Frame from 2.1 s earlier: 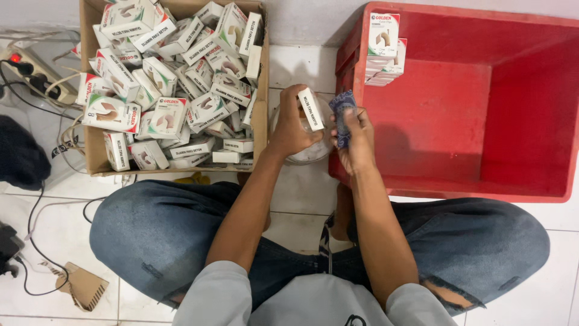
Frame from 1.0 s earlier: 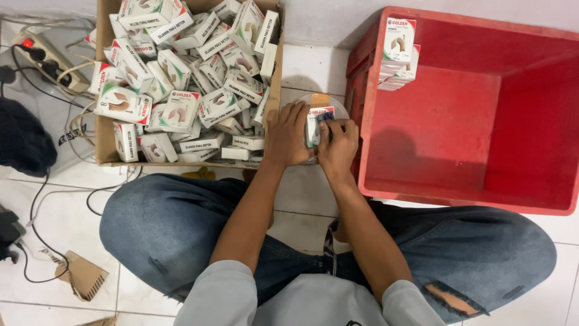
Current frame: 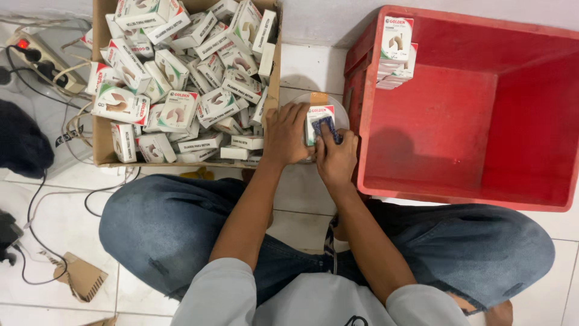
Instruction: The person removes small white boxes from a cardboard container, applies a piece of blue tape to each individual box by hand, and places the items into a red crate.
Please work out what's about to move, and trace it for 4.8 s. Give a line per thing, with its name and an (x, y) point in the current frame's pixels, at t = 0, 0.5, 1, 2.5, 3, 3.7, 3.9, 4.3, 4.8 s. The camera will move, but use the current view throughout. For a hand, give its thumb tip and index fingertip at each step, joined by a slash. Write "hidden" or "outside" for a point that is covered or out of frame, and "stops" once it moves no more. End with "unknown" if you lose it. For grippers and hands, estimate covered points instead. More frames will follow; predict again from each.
blue patterned cloth: (326, 129) (327, 121) (332, 112) (330, 124) (331, 112) (329, 124) (332, 110) (333, 110) (333, 117)
right hand: (319, 137)/(323, 127) (322, 130)/(325, 121) (324, 124)/(329, 110) (324, 137)/(327, 122) (325, 127)/(328, 111) (322, 138)/(326, 124) (326, 125)/(329, 109) (326, 126)/(330, 109) (326, 131)/(330, 116)

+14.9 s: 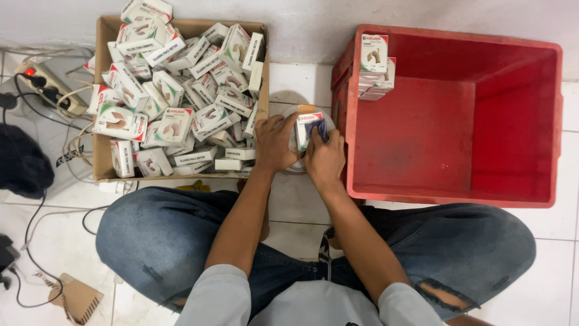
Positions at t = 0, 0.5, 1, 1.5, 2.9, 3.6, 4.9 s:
blue patterned cloth: (317, 129) (318, 121) (319, 120) (319, 126) (319, 118) (319, 124) (315, 141)
right hand: (312, 140)/(313, 128) (313, 134)/(315, 120) (314, 133)/(316, 119) (316, 138)/(316, 126) (315, 133)/(316, 118) (315, 137)/(316, 123) (315, 156)/(313, 146)

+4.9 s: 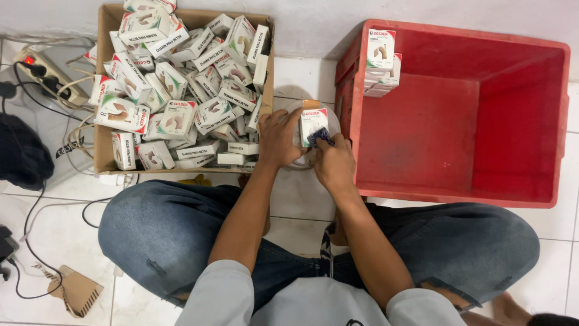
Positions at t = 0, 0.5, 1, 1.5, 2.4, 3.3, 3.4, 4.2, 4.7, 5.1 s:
blue patterned cloth: (319, 137) (315, 134) (310, 129) (309, 129) (308, 133) (310, 114) (310, 122) stops
left hand: (305, 148)/(301, 108) (306, 145)/(301, 107) (306, 147)/(301, 109) (299, 146)/(301, 111) (303, 145)/(300, 108) (295, 139)/(291, 98) (298, 137)/(291, 99) (299, 136)/(292, 97) (288, 137)/(294, 96) (288, 136)/(294, 98)
right hand: (319, 151)/(317, 142) (314, 146)/(312, 136) (311, 142)/(307, 133) (310, 142)/(307, 131) (310, 146)/(304, 137) (308, 125)/(307, 113) (306, 135)/(305, 123) (311, 135)/(309, 124) (308, 138)/(310, 126) (305, 140)/(306, 129)

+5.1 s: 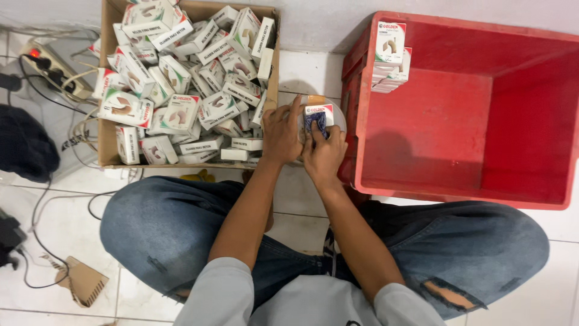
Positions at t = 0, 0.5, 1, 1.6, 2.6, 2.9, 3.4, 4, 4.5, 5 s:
small white cable-clip box: (318, 123) (318, 123) (318, 123) (318, 122) (319, 122) (317, 124) (305, 126) (311, 116) (426, 102) (416, 73)
blue patterned cloth: (316, 123) (315, 121) (314, 113) (313, 115) (324, 114) (335, 101) (327, 108) (332, 112) stops
left hand: (293, 133)/(299, 94) (294, 131)/(300, 93) (303, 130)/(300, 96) (302, 132)/(300, 95) (301, 138)/(308, 103) (309, 143)/(307, 104) (302, 151)/(294, 102) (303, 142)/(293, 80) (410, 123)/(424, 73) (403, 92)/(398, 79)
right hand: (310, 137)/(311, 125) (311, 132)/(311, 121) (310, 127)/(312, 115) (309, 128)/(310, 118) (318, 127)/(320, 116) (331, 115)/(332, 104) (327, 126)/(332, 111) (329, 137)/(320, 111) (438, 124)/(440, 94) (425, 92)/(428, 69)

